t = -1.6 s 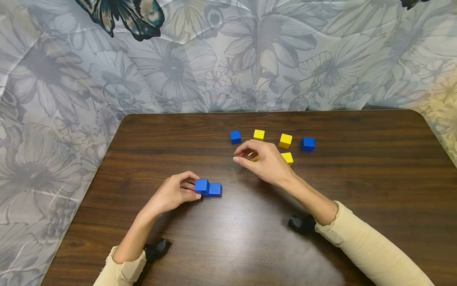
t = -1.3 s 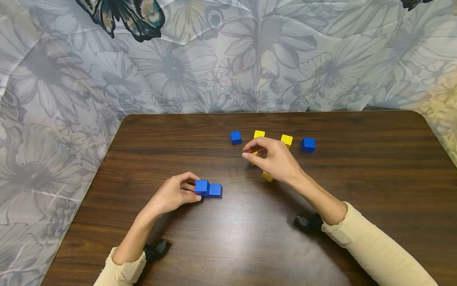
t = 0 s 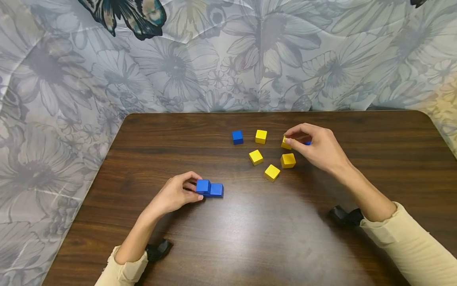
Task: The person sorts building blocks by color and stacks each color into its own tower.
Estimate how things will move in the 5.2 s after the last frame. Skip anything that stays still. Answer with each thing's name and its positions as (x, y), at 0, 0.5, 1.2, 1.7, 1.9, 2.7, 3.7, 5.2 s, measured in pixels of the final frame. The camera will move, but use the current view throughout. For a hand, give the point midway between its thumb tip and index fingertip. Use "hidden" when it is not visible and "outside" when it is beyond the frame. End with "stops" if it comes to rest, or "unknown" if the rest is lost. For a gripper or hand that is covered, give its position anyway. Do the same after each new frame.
blue cube block: (308, 144) (308, 144) (308, 144) (308, 144) (309, 144) (309, 144) (309, 142) (283, 149)
right hand: (292, 139) (301, 135) (311, 134) (315, 137) (315, 138) (317, 142) (317, 141) (292, 149)

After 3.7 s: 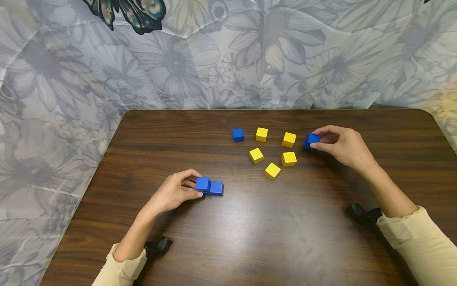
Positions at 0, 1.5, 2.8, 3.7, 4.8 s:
blue cube block: (312, 141) (286, 148) (252, 164) (237, 174) (217, 183)
right hand: (319, 140) (294, 148) (260, 166) (243, 176) (224, 185)

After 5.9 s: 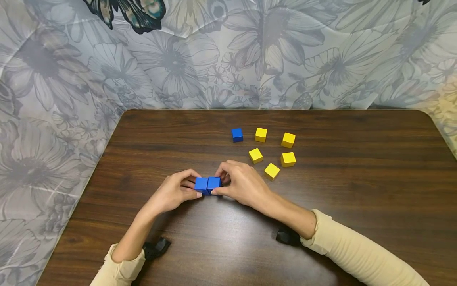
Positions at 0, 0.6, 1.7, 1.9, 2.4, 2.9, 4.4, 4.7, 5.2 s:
right hand: (220, 187) (220, 188) (219, 184) (221, 180) (227, 161) (234, 145) (241, 129) (241, 131) (242, 133)

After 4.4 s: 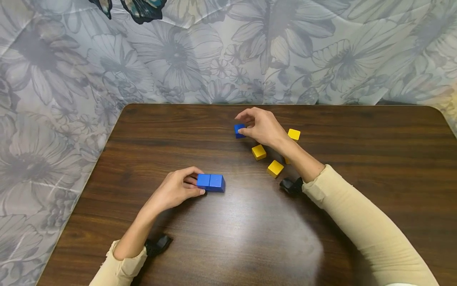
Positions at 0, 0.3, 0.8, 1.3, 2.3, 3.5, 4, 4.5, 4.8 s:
blue cube block: (240, 131) (240, 131) (238, 132) (236, 134) (234, 135) (228, 140) (224, 146) (219, 154) (218, 158)
right hand: (245, 125) (244, 127) (246, 129) (244, 133) (241, 134) (236, 140) (233, 148) (227, 155) (226, 160)

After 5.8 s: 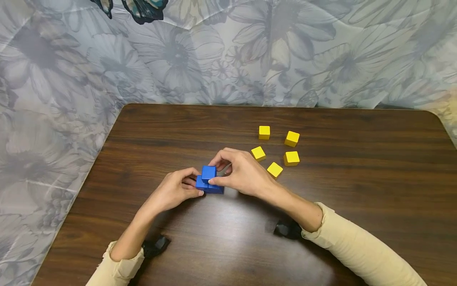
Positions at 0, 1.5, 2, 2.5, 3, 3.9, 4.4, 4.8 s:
left hand: (208, 187) (209, 187) (209, 187) (209, 187) (211, 183) (231, 176) (252, 174) (271, 179)
right hand: (216, 176) (215, 180) (215, 181) (215, 178) (226, 170) (260, 157) (280, 155) (292, 157)

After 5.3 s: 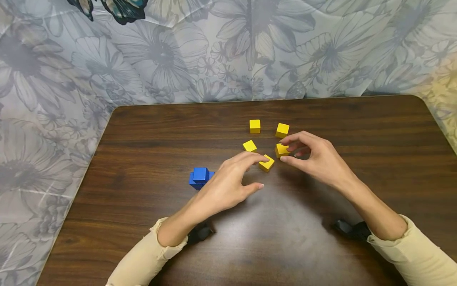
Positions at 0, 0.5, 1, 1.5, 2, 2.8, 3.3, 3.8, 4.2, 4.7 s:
yellow cube block: (266, 163) (266, 163) (266, 163) (269, 166) (272, 169) (273, 170) (271, 174) (267, 179) (266, 181) (263, 182)
left hand: (272, 173) (278, 168) (275, 164) (276, 167) (277, 168) (278, 170) (277, 175) (272, 180) (270, 183) (268, 183)
right hand: (289, 152) (290, 157) (287, 161) (285, 166) (284, 170) (284, 173) (282, 178) (277, 183) (276, 186) (274, 186)

